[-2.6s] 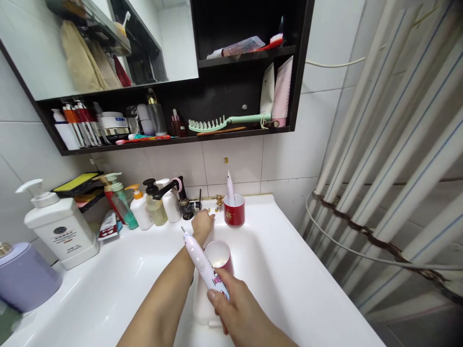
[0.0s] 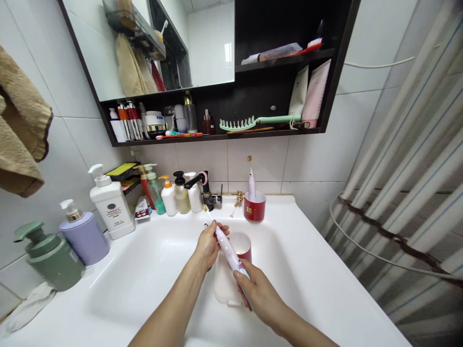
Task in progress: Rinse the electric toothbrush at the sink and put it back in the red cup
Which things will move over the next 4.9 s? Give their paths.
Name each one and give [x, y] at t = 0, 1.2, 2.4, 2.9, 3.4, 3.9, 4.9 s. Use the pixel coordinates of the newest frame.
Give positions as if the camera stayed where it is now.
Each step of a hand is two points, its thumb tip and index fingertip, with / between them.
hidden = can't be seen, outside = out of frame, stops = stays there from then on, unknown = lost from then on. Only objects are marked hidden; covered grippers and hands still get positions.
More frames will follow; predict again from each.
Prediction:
pink electric toothbrush with cartoon print: [232, 258] [235, 267] [244, 221] [261, 218] [293, 195] stops
red cup with gold handle: [241, 248] [241, 248] [242, 258] [265, 254] [293, 221] [290, 213] [290, 213]
white toothbrush head: [208, 213] [211, 214] [243, 184] [262, 186] [299, 169] stops
left hand: [216, 222]/[220, 226] [219, 221]/[221, 229] [236, 259]/[241, 250] [260, 256]/[262, 254] [292, 218]/[294, 217] [277, 205]/[275, 192] [231, 172]/[257, 202]
right hand: [235, 270]/[230, 265] [234, 268]/[234, 277] [240, 223]/[240, 222] [260, 225]/[256, 224] [290, 197]/[288, 195] [302, 189]/[302, 181] [298, 178]/[283, 210]

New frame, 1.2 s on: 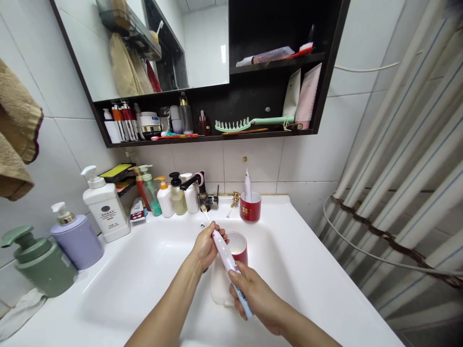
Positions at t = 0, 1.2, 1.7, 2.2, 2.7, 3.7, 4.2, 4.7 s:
pink electric toothbrush with cartoon print: [230, 267] [239, 221] [256, 218] [288, 195] stops
red cup with gold handle: [238, 249] [238, 258] [261, 254] [288, 220] [284, 212] stops
white toothbrush head: [207, 215] [239, 185] [257, 187] [293, 169] stops
left hand: [215, 222]/[217, 229] [232, 260]/[237, 250] [256, 256]/[257, 254] [287, 218]/[288, 216] [272, 205]/[270, 192] [225, 173]/[250, 203] [240, 231]/[240, 241] [244, 248]/[242, 254]
right hand: [230, 268]/[229, 278] [235, 224]/[236, 222] [255, 225]/[251, 224] [285, 197]/[283, 195] [295, 189]/[296, 181] [290, 179]/[276, 210] [253, 200]/[255, 201] [253, 207]/[252, 199]

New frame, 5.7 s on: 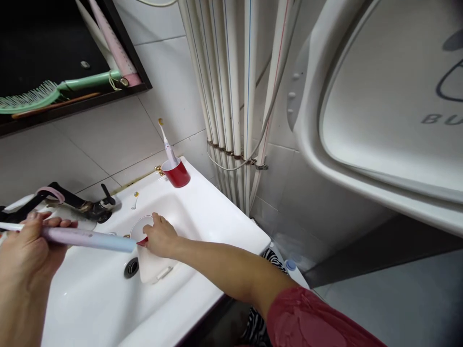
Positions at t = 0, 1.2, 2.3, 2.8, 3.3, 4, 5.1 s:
pink and blue electric toothbrush: hidden [122, 262] [109, 244] [107, 271] [111, 275] [119, 269] [91, 237]
red cup with gold handle: [143, 232] [152, 232] stops
white toothbrush head: [135, 200] [135, 200] [133, 196] [93, 217] [89, 233] [75, 231] [57, 179]
white toothbrush head: hidden [95, 228] [140, 197] [140, 197] [140, 197] [140, 197] hidden
right hand: [144, 242]/[144, 232] [115, 262]/[119, 270] [110, 259]/[112, 251] [106, 263]/[113, 272] [108, 267]/[115, 276] [112, 261]/[117, 272] [92, 232]/[99, 232]

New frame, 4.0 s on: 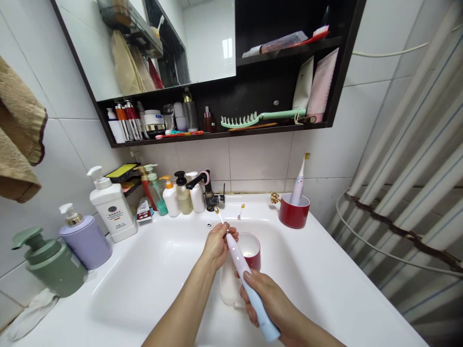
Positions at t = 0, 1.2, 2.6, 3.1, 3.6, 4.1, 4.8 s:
pink and blue electric toothbrush: [249, 282] [246, 235] hidden [252, 184] stops
red cup with gold handle: [250, 252] [250, 252] [262, 212] [263, 209] [263, 207] [261, 206] [259, 205]
white toothbrush head: [220, 216] [245, 178] hidden [244, 163] [258, 161] [253, 161] [253, 161]
left hand: [229, 224]/[228, 227] [236, 225]/[236, 224] [263, 211]/[266, 209] [263, 206]/[265, 204] [262, 205]/[262, 204] [257, 208]/[259, 200] [281, 203]/[267, 186]
right hand: [246, 268]/[241, 280] [244, 231]/[240, 231] unknown

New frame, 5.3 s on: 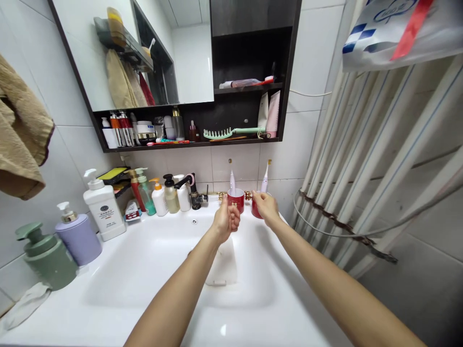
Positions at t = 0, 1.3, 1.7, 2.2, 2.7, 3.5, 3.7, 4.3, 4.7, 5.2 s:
pink electric toothbrush with cartoon print: [264, 185] [206, 220] [214, 234] [218, 242] [216, 247] [220, 237] [224, 236] [223, 233] [225, 233] [219, 242]
red cup with gold handle: [258, 207] [218, 246] stops
white toothbrush head: [268, 167] [187, 189] [193, 197] [199, 213] [196, 214] [200, 211] [199, 205] [211, 204] stops
white toothbrush head: hidden [221, 209] [221, 209] [221, 209] [221, 209] [221, 209] [221, 209] [221, 209] [219, 206] [198, 214]
left hand: [223, 196]/[236, 216] [200, 208]/[197, 204] [204, 213]/[203, 214] [203, 216]/[204, 217] [200, 217]/[200, 217] [204, 213]/[206, 212] [205, 207]/[206, 206] [215, 207]/[212, 207] [217, 209]/[215, 209] [203, 214]/[202, 216]
right hand: [253, 192]/[254, 202] [216, 247]/[217, 246] [225, 234]/[222, 230] [219, 252]/[218, 252] [216, 251]/[213, 252] [223, 244]/[220, 244] [228, 243]/[225, 242] [228, 242]/[224, 241] [228, 239]/[224, 238] [222, 249]/[220, 250]

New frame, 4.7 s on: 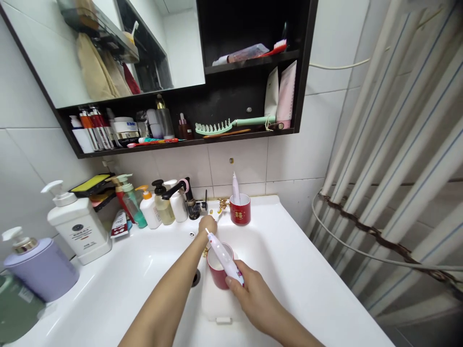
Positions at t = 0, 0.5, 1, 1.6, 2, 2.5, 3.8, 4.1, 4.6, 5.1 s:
pink electric toothbrush with cartoon print: [226, 260] [217, 275] [219, 276] [221, 276] [222, 243] [217, 244] [270, 189] [263, 186] [256, 189] [256, 189]
red cup with gold handle: [221, 267] [221, 267] [221, 267] [221, 267] [221, 267] [223, 273] [266, 214] [262, 213] [265, 208] [265, 208]
red cup with gold handle: [240, 210] [240, 210] [240, 210] [240, 210] [240, 210] [240, 210] [241, 208] [231, 207] [224, 208] [222, 210]
white toothbrush head: [219, 216] [192, 230] [194, 226] [200, 225] [223, 188] hidden [270, 167] [261, 166] [252, 167] [252, 167]
left hand: [217, 221]/[214, 222] [197, 233]/[195, 236] [202, 234]/[200, 237] [208, 236]/[208, 238] [210, 233]/[211, 231] [211, 275]/[218, 267] [240, 211]/[245, 209] [228, 210]/[232, 209] [223, 231]/[224, 223] [215, 257]/[217, 250]
right hand: [229, 276]/[225, 271] [221, 290]/[218, 289] [219, 291]/[215, 288] [219, 288]/[215, 279] [216, 240]/[213, 240] [212, 241]/[216, 252] [266, 195]/[267, 194] [261, 193]/[261, 192] [232, 194]/[236, 189] [227, 195]/[228, 192]

